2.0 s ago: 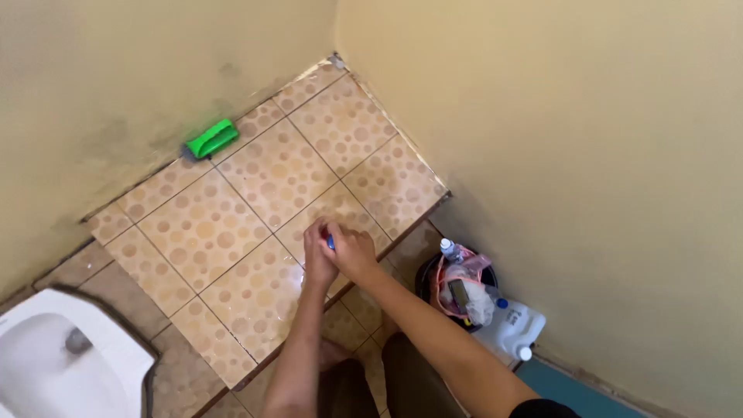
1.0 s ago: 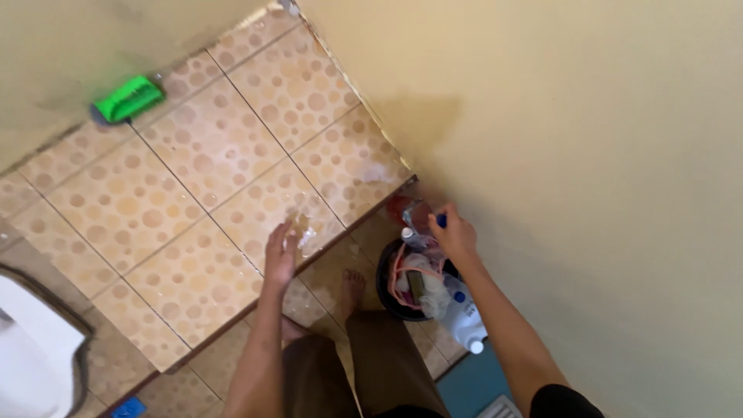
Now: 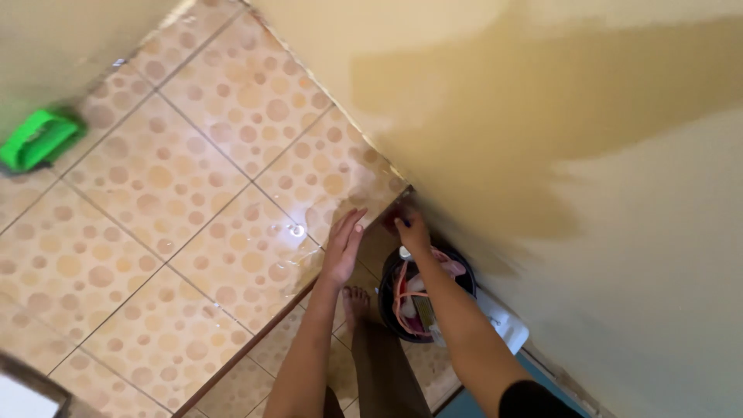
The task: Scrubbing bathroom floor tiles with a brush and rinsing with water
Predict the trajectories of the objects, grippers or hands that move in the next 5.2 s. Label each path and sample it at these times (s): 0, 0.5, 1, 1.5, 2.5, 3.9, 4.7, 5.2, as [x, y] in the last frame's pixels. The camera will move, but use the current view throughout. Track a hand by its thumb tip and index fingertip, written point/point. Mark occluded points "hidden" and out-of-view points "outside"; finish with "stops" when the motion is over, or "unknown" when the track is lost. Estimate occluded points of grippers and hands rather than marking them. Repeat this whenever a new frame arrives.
green scrub brush: [38, 139] [38, 139] [38, 139] [51, 124] [135, 101] [102, 273] [129, 143] [118, 114]
blue-capped bottle of red cleaner: [398, 221] hidden hidden hidden [340, 236] stops
left hand: [359, 226]/[367, 209] [169, 300]/[149, 278] [41, 302]/outside [38, 302]/outside [27, 291]/outside [103, 298]/[65, 284] [159, 199]/[115, 185] [168, 203]/[108, 189]
right hand: [396, 216]/[407, 215] [299, 211]/[296, 187] [52, 174]/outside [82, 142]/[43, 106] [138, 118]/[130, 78] [90, 300]/[112, 285] [152, 162]/[114, 146] [144, 137]/[145, 136]

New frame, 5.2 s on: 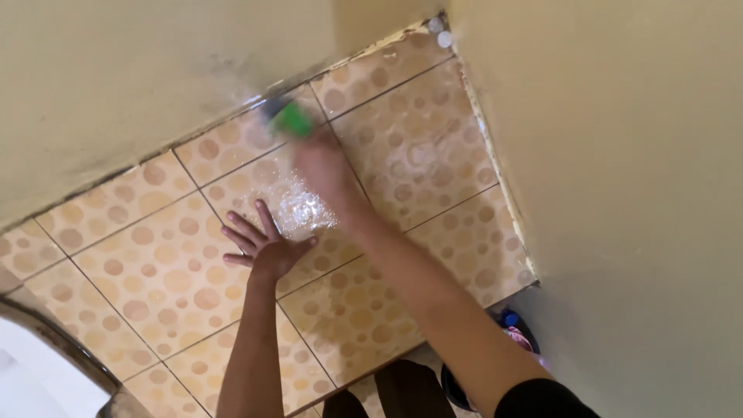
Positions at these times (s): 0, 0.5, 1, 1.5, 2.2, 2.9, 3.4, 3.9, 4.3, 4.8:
green scrub brush: [290, 120] [404, 87] [450, 117] [439, 75] [396, 67] [402, 70] [325, 137] [308, 190] [443, 186] [461, 208]
left hand: [322, 236]/[259, 202] [310, 237]/[253, 201] [315, 236]/[255, 199] [318, 235]/[261, 197] [300, 239]/[245, 203] [310, 238]/[253, 201] [311, 238]/[255, 202] [312, 246]/[255, 206] [318, 253]/[260, 220] [295, 292]/[275, 266]
right hand: [311, 152]/[311, 150] [398, 120]/[405, 85] [434, 141]/[451, 103] [423, 101]/[441, 59] [383, 101]/[406, 68] [391, 102]/[415, 72] [334, 165]/[340, 142] [321, 214]/[309, 199] [431, 212]/[446, 188] [440, 234]/[459, 209]

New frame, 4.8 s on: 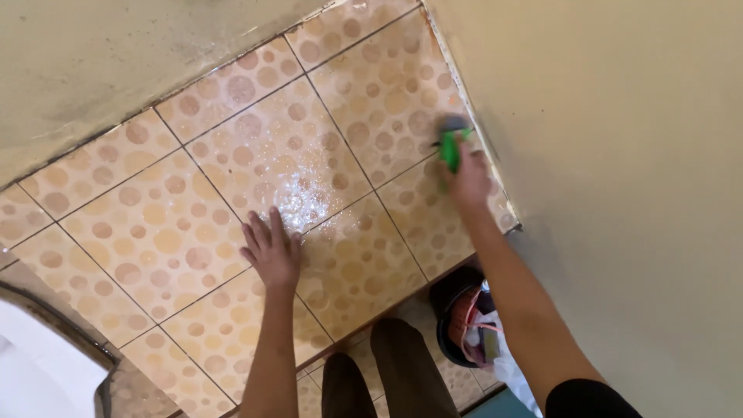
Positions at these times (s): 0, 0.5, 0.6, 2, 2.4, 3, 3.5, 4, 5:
green scrub brush: [453, 142] [283, 255] [302, 223] [385, 259] [467, 210] [299, 300] [320, 298] [184, 339] [92, 341]
left hand: [295, 234]/[273, 208] [274, 258]/[251, 243] [289, 259]/[267, 243] [355, 286]/[343, 261] [336, 307]/[325, 289] [257, 370]/[234, 360] [255, 390]/[224, 383] outside/[184, 416] outside
right hand: [434, 171]/[450, 144] [292, 255]/[285, 258] [313, 236]/[311, 229] [401, 271]/[393, 266] [455, 231]/[470, 203] [316, 319]/[316, 305] [319, 321]/[326, 298] [207, 361]/[177, 347] [123, 360]/[88, 346]

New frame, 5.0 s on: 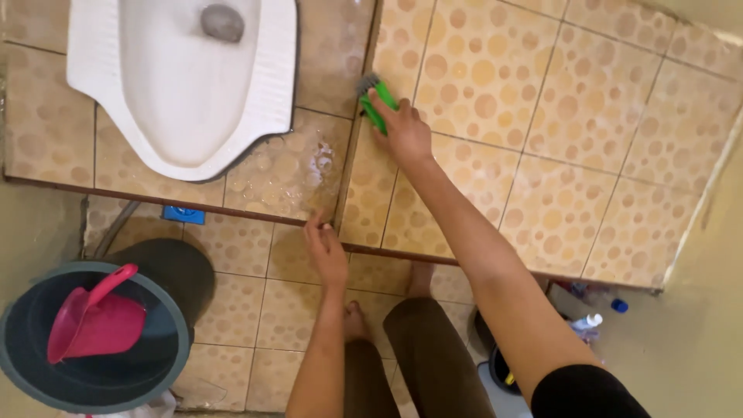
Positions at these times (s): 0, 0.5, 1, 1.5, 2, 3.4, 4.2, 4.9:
green scrub brush: [377, 102] [370, 86] [377, 72] outside [611, 25] outside outside outside
left hand: [322, 223]/[320, 207] [320, 213]/[311, 200] [353, 189]/[334, 174] [429, 129]/[399, 96] [428, 88]/[402, 42] [429, 101]/[399, 44] stops
right hand: [375, 138]/[369, 103] [370, 128]/[362, 97] [391, 102]/[394, 85] [411, 22]/outside [583, 35]/[625, 11] [435, 12]/outside outside outside

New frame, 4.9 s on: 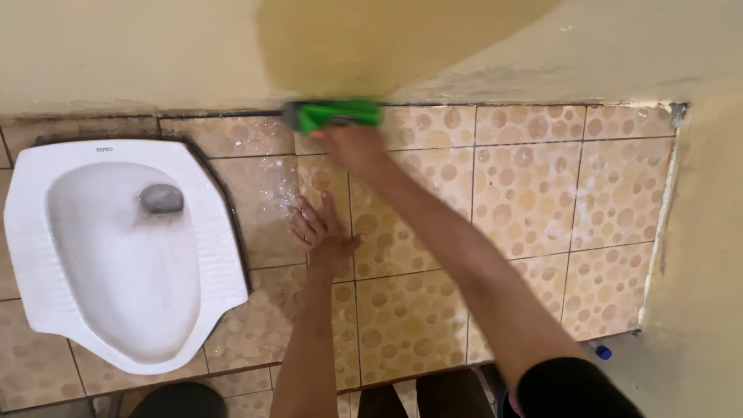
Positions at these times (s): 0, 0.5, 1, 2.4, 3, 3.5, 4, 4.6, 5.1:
green scrub brush: [332, 115] [460, 113] [465, 118] [375, 118] [552, 110] [623, 117] [527, 115] [637, 125] [610, 133]
left hand: [364, 238]/[324, 194] [361, 236]/[317, 195] [358, 238]/[315, 194] [362, 238]/[314, 197] [444, 190]/[427, 158] [450, 184]/[428, 157] [457, 200]/[425, 163] [456, 195]/[426, 164] [468, 193]/[438, 163]
right hand: [323, 131]/[337, 142] [448, 132]/[447, 131] [445, 132]/[454, 147] [358, 142]/[370, 149] [541, 119]/[546, 132] [605, 121]/[607, 136] [518, 122]/[516, 144] [623, 125]/[632, 130] [609, 142]/[598, 144]

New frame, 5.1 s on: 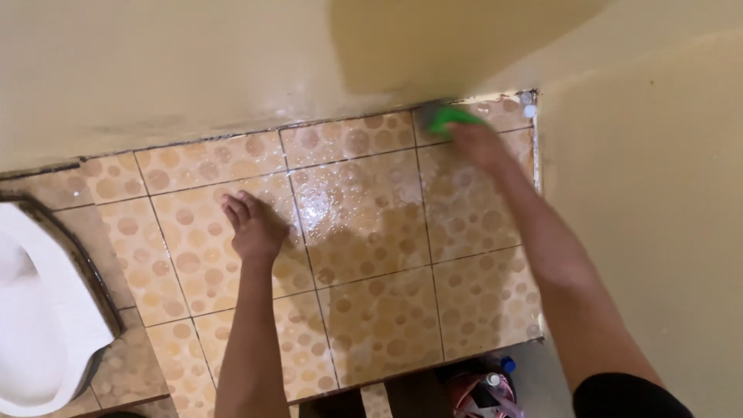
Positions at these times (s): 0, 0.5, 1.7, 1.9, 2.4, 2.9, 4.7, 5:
green scrub brush: [450, 120] [381, 151] [322, 212] [230, 243] [99, 211] [130, 215] [386, 276] [459, 279]
left hand: [279, 220]/[241, 194] [284, 238]/[241, 203] [164, 321]/[145, 300] [140, 334]/[119, 314] [89, 358]/[61, 341] [96, 367]/[71, 350] [299, 314]/[272, 281] [296, 318]/[270, 285]
right hand: [449, 130]/[444, 132] [381, 149]/[390, 146] [306, 235]/[322, 203] [238, 286]/[262, 258] [133, 245]/[92, 219] [145, 257]/[126, 227] [403, 297]/[399, 285] [442, 302]/[458, 285]

